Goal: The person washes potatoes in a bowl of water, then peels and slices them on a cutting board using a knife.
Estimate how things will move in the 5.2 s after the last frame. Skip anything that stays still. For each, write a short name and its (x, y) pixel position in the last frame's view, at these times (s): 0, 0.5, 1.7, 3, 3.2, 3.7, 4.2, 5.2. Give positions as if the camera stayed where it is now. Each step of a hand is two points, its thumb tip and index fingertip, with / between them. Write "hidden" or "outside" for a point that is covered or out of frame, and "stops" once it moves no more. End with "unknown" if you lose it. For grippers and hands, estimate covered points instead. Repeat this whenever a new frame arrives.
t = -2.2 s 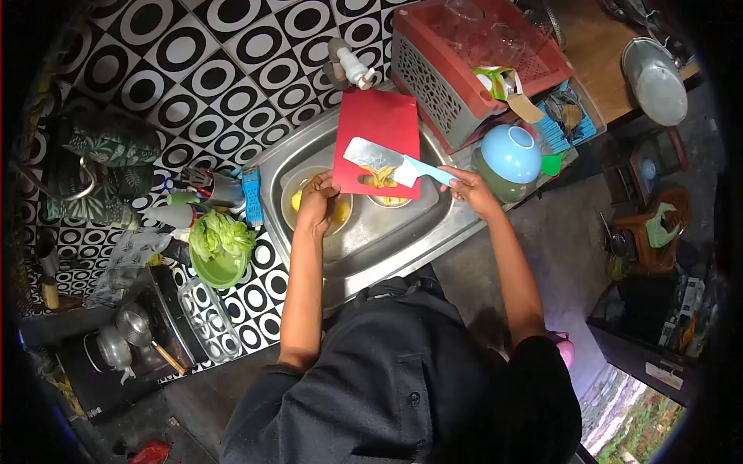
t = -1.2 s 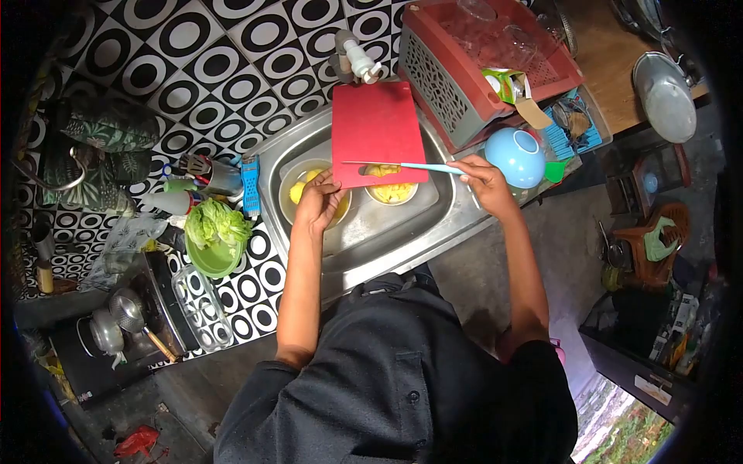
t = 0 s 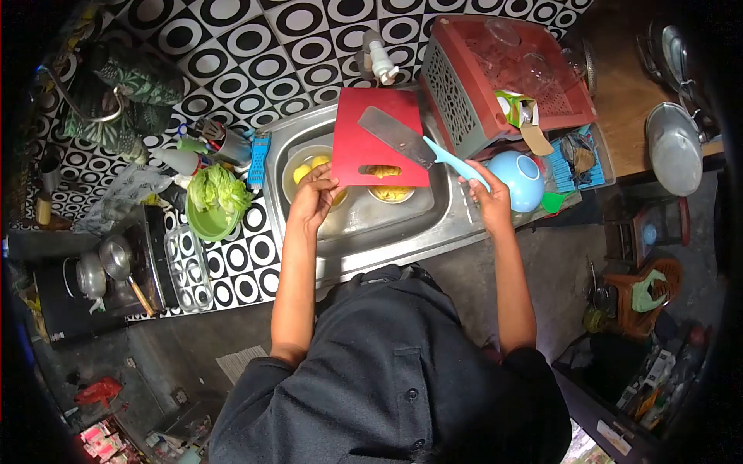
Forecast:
red cutting board: (380, 137) (336, 154) (245, 298) (267, 261) (264, 261) (251, 269) (251, 258) (249, 259)
cleaver knife with light blue handle: (423, 147) (424, 161) (267, 236) (264, 299) (266, 295) (268, 286) (269, 279) (245, 281)
left hand: (333, 181)/(336, 163) (302, 219)/(297, 198) (206, 335)/(207, 330) (253, 298)/(255, 297) (248, 297)/(248, 292) (254, 316)/(239, 302) (261, 306)/(251, 288) (248, 307)/(249, 300)
right hand: (469, 181)/(465, 162) (470, 193)/(457, 181) (293, 284)/(291, 266) (283, 331)/(284, 322) (283, 328)/(284, 319) (287, 315)/(287, 300) (295, 312)/(293, 297) (260, 317)/(259, 301)

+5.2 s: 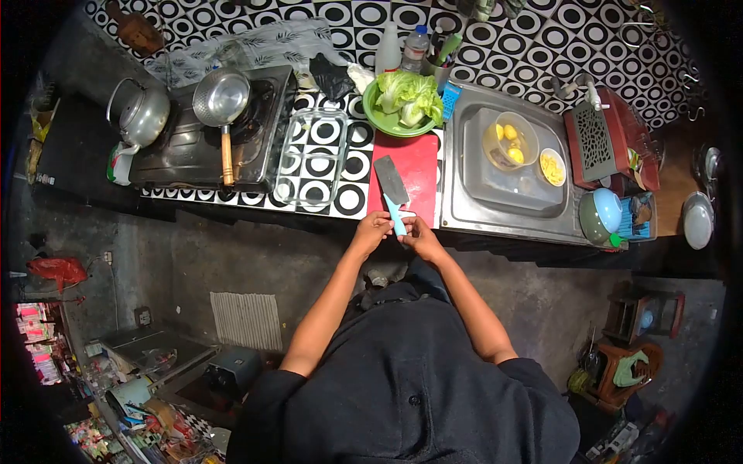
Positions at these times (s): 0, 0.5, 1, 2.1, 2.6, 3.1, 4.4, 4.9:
left hand: (392, 221)/(391, 216) (396, 208)/(392, 204) (450, 185)/(446, 180) (504, 149)/(500, 131) (504, 149)/(500, 132) (503, 150)/(500, 132) (502, 148)/(500, 131) (504, 141)/(506, 132)
right hand: (397, 238)/(401, 221) (441, 219)/(439, 204) (508, 206)/(508, 172) (524, 150)/(523, 124) (516, 140)/(508, 121) (502, 147)/(500, 130) (497, 130)/(494, 131) (505, 145)/(502, 135)

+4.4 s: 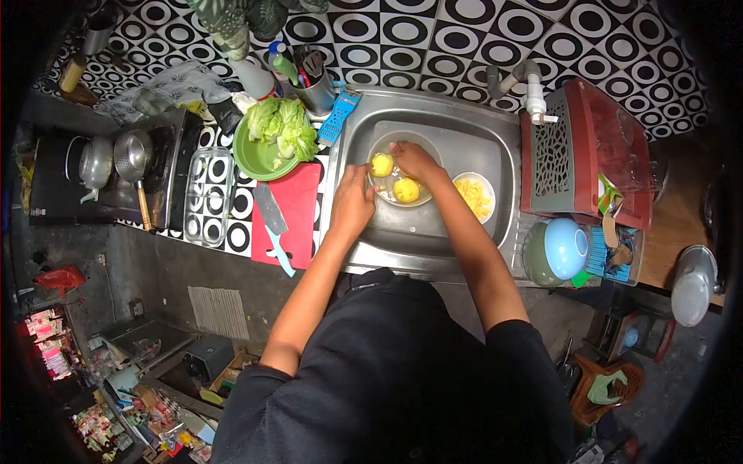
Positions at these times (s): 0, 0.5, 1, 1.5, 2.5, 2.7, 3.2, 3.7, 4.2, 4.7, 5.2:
peeled yellow potato: hidden hidden hidden hidden (408, 152) (411, 148) (407, 165) (424, 160) (425, 171) (412, 168) (407, 173)
left hand: (372, 187)/(369, 166) (398, 167)/(404, 154) (399, 169)/(397, 166) (405, 157)/(402, 147) (404, 146)/(411, 154) (404, 142)/(413, 140) (402, 168)/(404, 152) (421, 180)/(420, 145) (413, 187)/(421, 155) (415, 176)/(415, 154) (407, 181)/(407, 157)
right hand: (393, 151)/(396, 149) (403, 170)/(407, 155) (406, 166)/(410, 165) (407, 159)/(405, 157) (403, 164)/(405, 144) (410, 161)/(414, 137) (407, 181)/(411, 152) (442, 157)/(420, 146) (422, 190)/(434, 155) (413, 182)/(421, 155) (404, 184)/(410, 158)

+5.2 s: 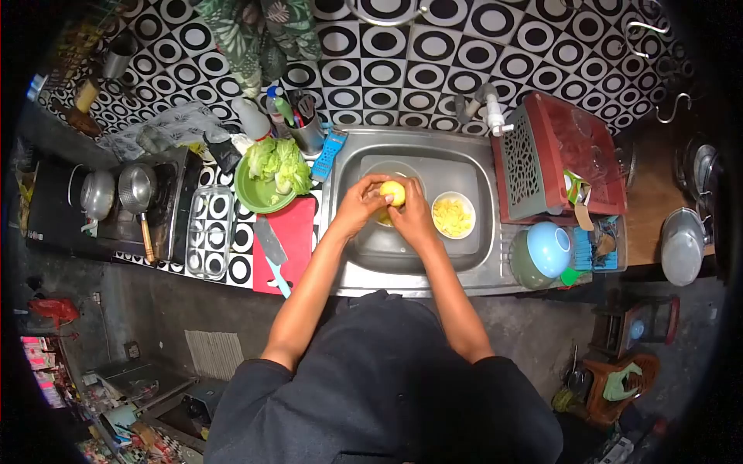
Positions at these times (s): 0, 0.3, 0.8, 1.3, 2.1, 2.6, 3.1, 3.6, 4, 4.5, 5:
cleaver knife with light blue handle: (274, 259) (274, 259) (274, 259) (274, 255) (279, 257) (274, 266) (261, 270) stops
peeled yellow potato: (392, 193) (363, 205) (268, 252) (241, 259) (256, 260) (261, 255) (261, 255) (271, 249) (270, 249) (270, 250) (266, 255)
left hand: (393, 197)/(392, 178) (355, 209)/(355, 191) (262, 253)/(266, 239) (249, 266)/(242, 250) (259, 267)/(256, 250) (265, 265)/(261, 246) (264, 266)/(261, 248) (271, 258)/(267, 240) (271, 259)/(266, 241) (271, 260)/(267, 243) (269, 260)/(265, 249)
right hand: (390, 203)/(394, 179) (368, 226)/(369, 190) (306, 281)/(299, 254) (277, 291)/(283, 268) (286, 281)/(289, 270) (279, 298)/(285, 287) (265, 301)/(272, 285) (265, 300)/(272, 284) (269, 301)/(273, 284) (269, 305)/(271, 284) (269, 309)/(271, 289)

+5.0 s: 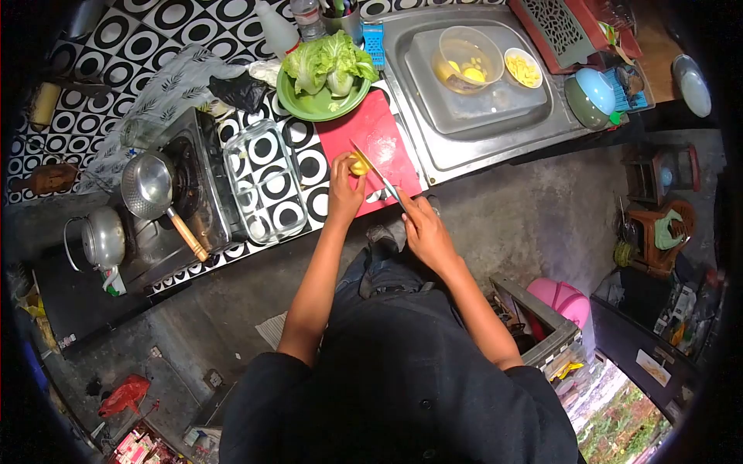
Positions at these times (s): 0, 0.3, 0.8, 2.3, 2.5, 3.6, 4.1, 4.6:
cleaver knife with light blue handle: (380, 176) (380, 177) (382, 181) (418, 176) (421, 178) (397, 184) stops
peeled yellow potato: (358, 166) (356, 163) (359, 168) (374, 172) (375, 167) stops
left hand: (362, 172)/(354, 158) (361, 174)/(354, 162) (360, 171)/(353, 162) (386, 177)/(368, 164) (383, 173)/(366, 159) (364, 167)/(358, 157) stops
right hand: (406, 217)/(401, 189) (407, 218)/(402, 189) (407, 222)/(404, 196) (446, 208)/(441, 190) (449, 208)/(444, 190) (421, 212)/(412, 190) (419, 214)/(416, 194) (412, 210)/(421, 212)

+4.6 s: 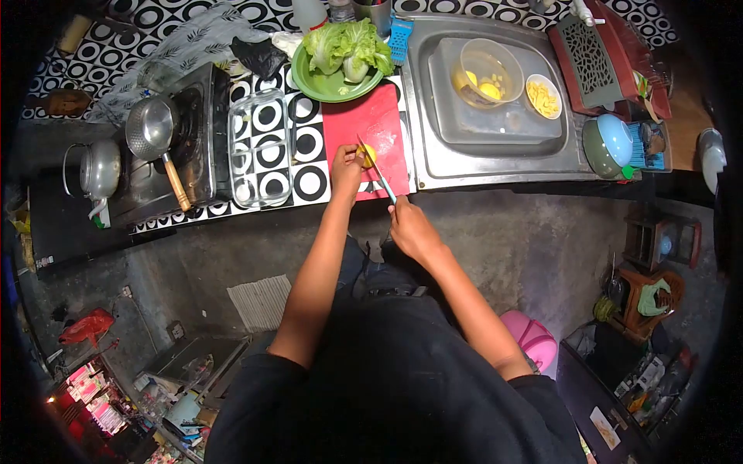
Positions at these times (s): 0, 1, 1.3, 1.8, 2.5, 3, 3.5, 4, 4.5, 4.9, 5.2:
right hand: (391, 208)/(400, 212) (388, 203)/(397, 201) (394, 216)/(391, 175) (391, 213)/(386, 173) (395, 213)/(393, 170) (398, 215)/(392, 171) (396, 216)/(392, 175) (398, 215)/(392, 172) stops

